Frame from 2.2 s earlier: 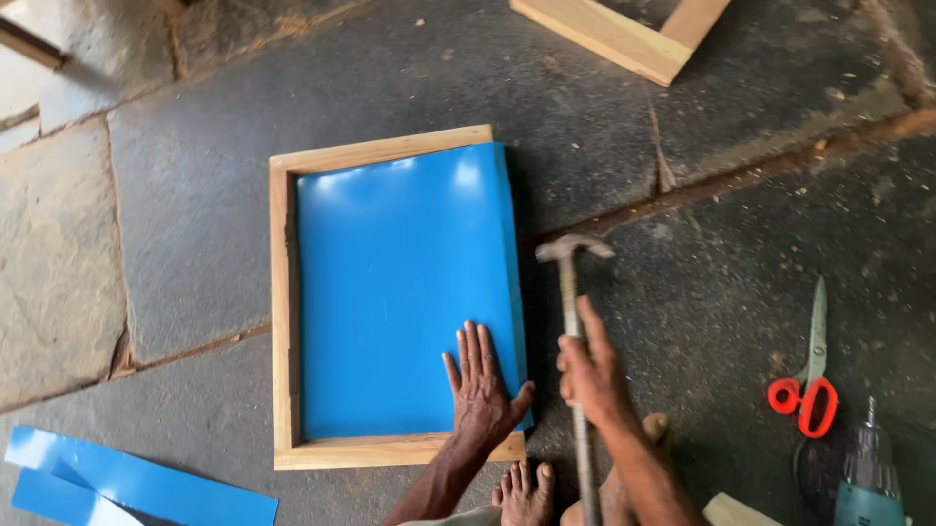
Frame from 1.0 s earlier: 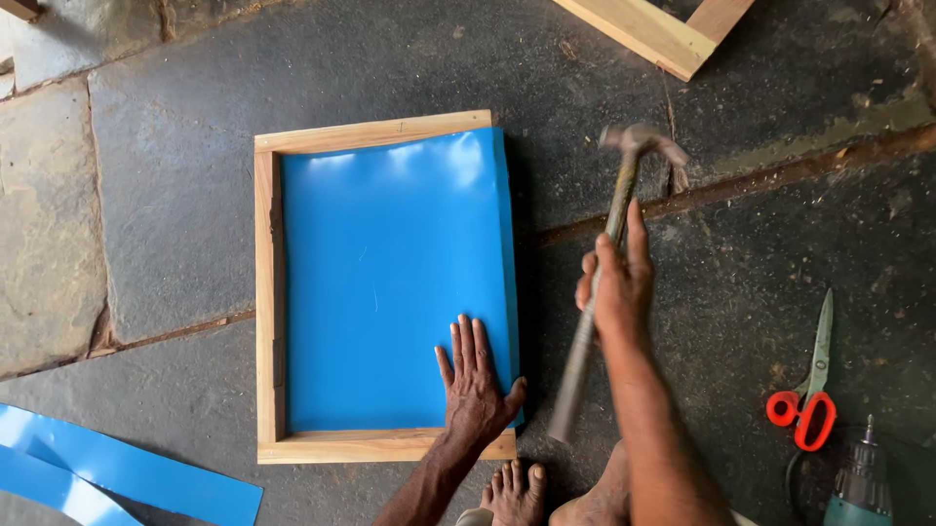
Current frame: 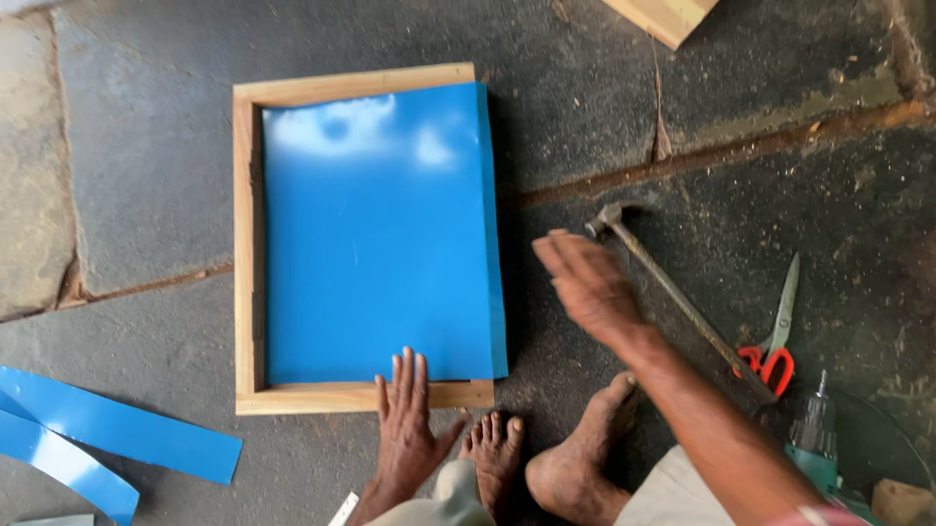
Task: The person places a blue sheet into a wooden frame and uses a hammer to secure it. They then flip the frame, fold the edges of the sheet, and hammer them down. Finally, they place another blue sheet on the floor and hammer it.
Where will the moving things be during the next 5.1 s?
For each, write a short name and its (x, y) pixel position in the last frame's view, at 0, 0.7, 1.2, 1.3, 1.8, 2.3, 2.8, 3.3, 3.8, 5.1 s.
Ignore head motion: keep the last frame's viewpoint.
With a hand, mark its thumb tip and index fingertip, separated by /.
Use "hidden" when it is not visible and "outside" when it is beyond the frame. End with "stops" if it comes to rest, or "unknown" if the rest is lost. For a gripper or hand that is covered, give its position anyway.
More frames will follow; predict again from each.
blue and white sheet: (380, 241) (371, 247) outside outside outside (487, 85) (494, 119) (512, 7) (461, 42) (515, 150)
deep rectangular wooden frame: (363, 241) (363, 241) (363, 241) (363, 241) (216, 227) (173, 228) (211, 180) (211, 180) (149, 211) (241, 222)
left hand: (469, 416)/(416, 356) (415, 371)/(401, 322) (480, 278)/(387, 221) (510, 275)/(434, 222) (354, 277)/(311, 234) (312, 171)/(259, 124) (470, 162)/(460, 105) (401, 89)/(351, 66) (243, 145)/(218, 142) (436, 161)/(398, 131)
right hand: (571, 274)/(545, 244) (451, 216)/(428, 204) outside unknown

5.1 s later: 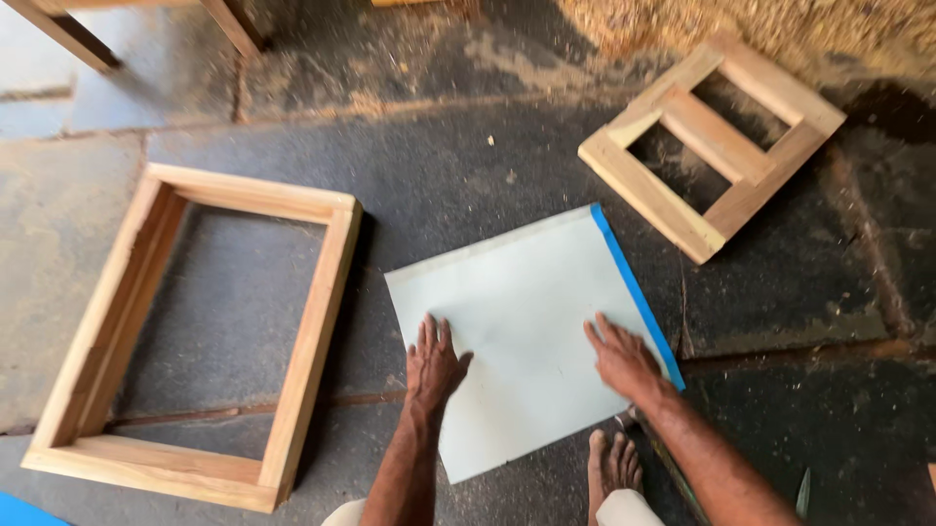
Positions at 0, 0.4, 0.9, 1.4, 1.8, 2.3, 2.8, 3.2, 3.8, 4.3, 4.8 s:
blue and white sheet: (526, 336) (536, 337) (536, 337) (562, 358) (559, 354) (561, 363) (559, 366) (558, 360) (557, 365) stops
left hand: (471, 353)/(441, 314) (462, 384)/(443, 340) (449, 359)/(439, 316) (429, 273)/(434, 265) (435, 275)/(438, 266) (437, 273)/(438, 260) (520, 263)/(520, 253) (524, 265)/(526, 252) (575, 246)/(573, 234) (584, 248)/(589, 239) (578, 249)/(576, 237)
right hand: (605, 352)/(592, 318) (611, 369)/(591, 333) (580, 337)/(577, 312) (480, 252)/(480, 253) (479, 252)/(478, 256) (481, 257)/(475, 249) (556, 237)/(552, 239) (551, 236)/(550, 238) (623, 218)/(613, 218) (613, 216)/(615, 220) (643, 230)/(631, 213)

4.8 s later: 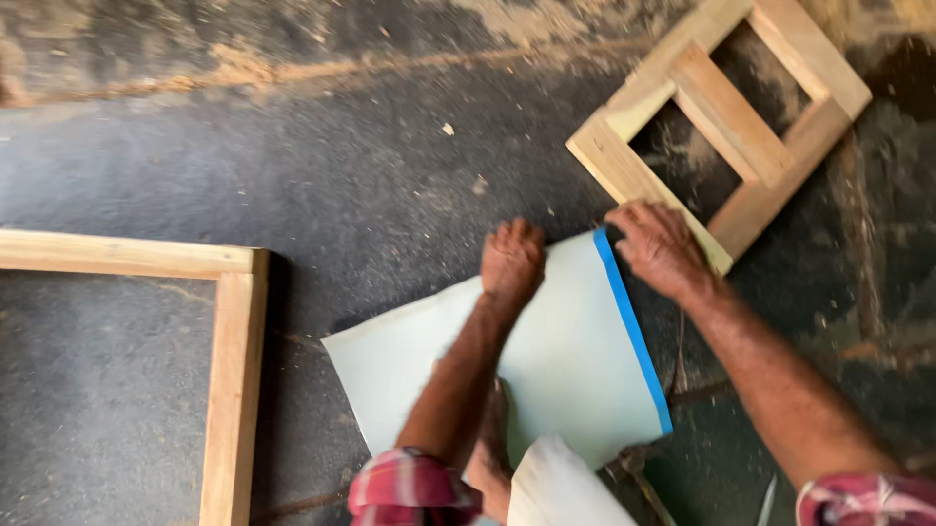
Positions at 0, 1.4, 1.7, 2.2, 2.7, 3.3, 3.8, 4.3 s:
blue and white sheet: (509, 365) (513, 364) (509, 384) (518, 385) (517, 371) (517, 379) (516, 365) (518, 371)
left hand: (539, 257)/(536, 241) (529, 275)/(532, 263) (518, 269)/(519, 261) (451, 278)/(455, 270) (455, 288)/(456, 279) (382, 287)/(385, 273) (388, 299)/(396, 283) (391, 291)/(394, 275)
right hand: (622, 246)/(609, 222) (566, 251)/(567, 251) (576, 267)/(570, 256) (524, 272)/(522, 277) (506, 277)/(506, 269) (435, 282)/(434, 276) (428, 288)/(430, 292) (497, 275)/(490, 258)

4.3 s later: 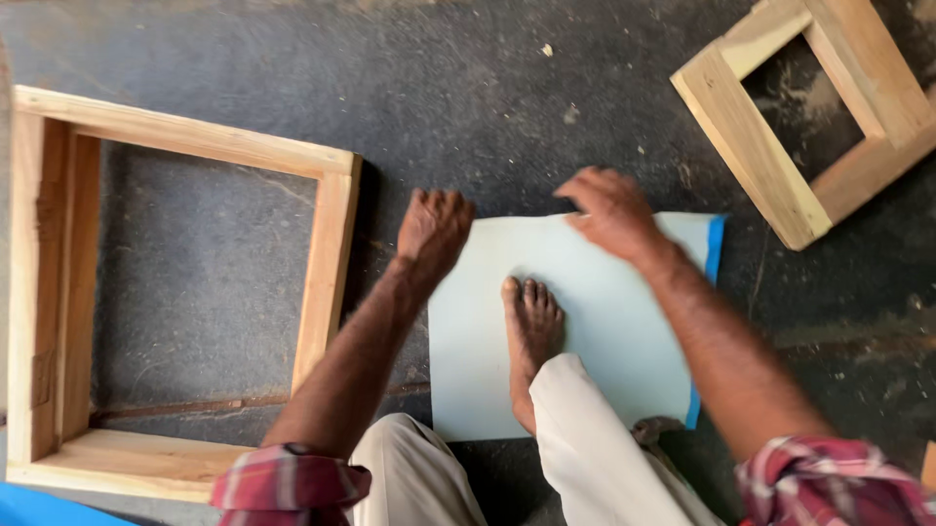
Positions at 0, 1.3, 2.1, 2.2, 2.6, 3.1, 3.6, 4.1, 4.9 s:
claw hammer: (658, 446) (658, 446) (658, 446) (658, 446) (658, 446) (658, 446) (658, 446) (675, 490) (849, 283)
blue and white sheet: (573, 321) (559, 330) (563, 319) (562, 314) (566, 318) (554, 301) (565, 312) stops
left hand: (454, 229)/(459, 213) (597, 225)/(594, 204) (621, 233)/(632, 218) (614, 229)/(628, 215) (653, 232)/(660, 220) (662, 236)/(667, 229) (655, 232)/(659, 217) (652, 265)/(673, 221) (648, 269)/(678, 230)
right hand: (564, 220)/(559, 201) (650, 211)/(645, 212) (669, 218)/(665, 209) (691, 216)/(687, 206) (720, 230)/(716, 233) (719, 227)/(719, 232) (706, 416)/(716, 402) (690, 502)/(708, 470) (795, 334)/(824, 289)

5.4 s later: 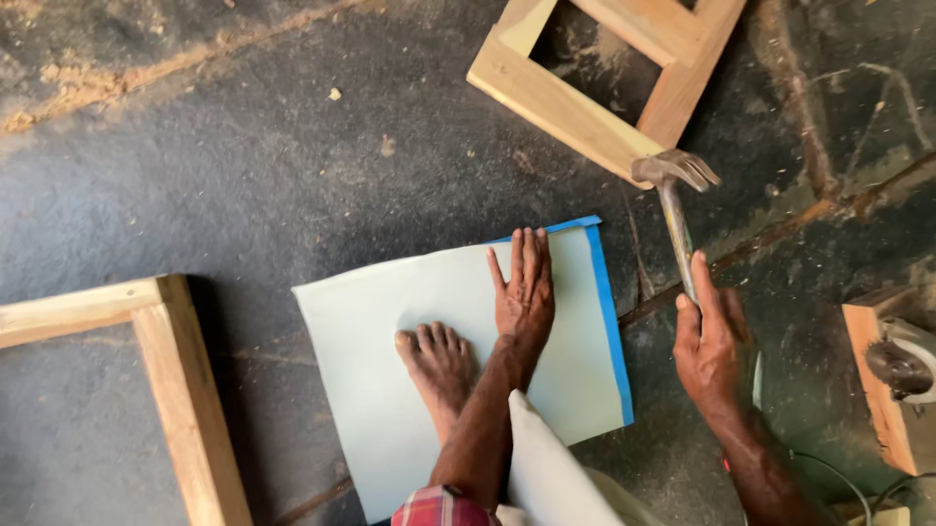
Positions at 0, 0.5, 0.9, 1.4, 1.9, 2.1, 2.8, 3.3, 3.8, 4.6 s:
claw hammer: (689, 278) (621, 288) (625, 290) (604, 281) (589, 291) (609, 278) (587, 291) (589, 300) (531, 301) (464, 317)
blue and white sheet: (471, 358) (475, 359) (475, 364) (475, 361) (472, 358) (470, 363) (470, 365) (470, 369) (465, 364) (464, 377)
left hand: (529, 282)/(538, 234) (531, 282)/(541, 235) (539, 279)/(543, 233) (461, 275)/(465, 257) (465, 293)/(467, 248) (462, 298)/(463, 249) (461, 301)/(463, 252) (417, 284)/(410, 254) (416, 322)/(413, 270) (437, 345)/(412, 282)
right hand: (679, 306)/(692, 264) (635, 314)/(638, 271) (632, 318)/(639, 275) (609, 317)/(611, 268) (604, 320)/(605, 272) (611, 312)/(614, 264) (596, 325)/(596, 278) (591, 329)/(592, 283) (543, 338)/(537, 293) (489, 340)/(478, 290)

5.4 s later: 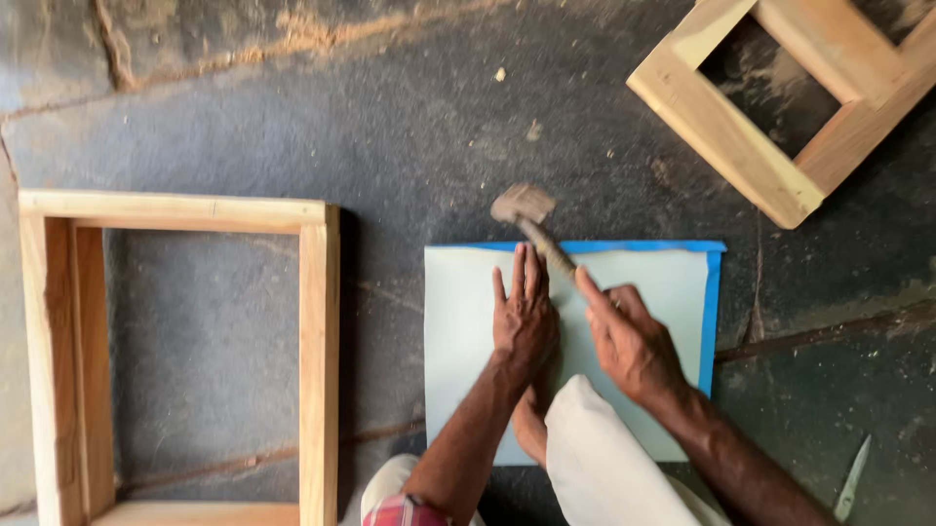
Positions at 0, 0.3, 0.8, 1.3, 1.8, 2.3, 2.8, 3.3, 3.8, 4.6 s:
claw hammer: (582, 282) (561, 269) (543, 263) (535, 284) (596, 306) (576, 308) (628, 319) (622, 317) (735, 327) (790, 318)
blue and white sheet: (567, 351) (582, 343) (576, 336) (577, 334) (570, 345) (576, 349) (581, 344) (572, 347) (581, 344) (580, 334)
left hand: (552, 308)/(543, 259) (561, 306)/(555, 260) (569, 296)/(556, 245) (575, 288)/(555, 234) (493, 296)/(478, 243) (491, 293)/(483, 243) (494, 293)/(486, 242) (551, 307)/(542, 247) (637, 292)/(639, 241) (625, 293)/(632, 240)
right hand: (590, 320)/(582, 276) (570, 307)/(565, 263) (559, 294)/(544, 253) (559, 308)/(538, 272) (606, 337)/(601, 294) (580, 339)/(576, 300) (627, 349)/(631, 307) (628, 353)/(634, 308) (722, 360)/(743, 321) (773, 341)/(803, 306)

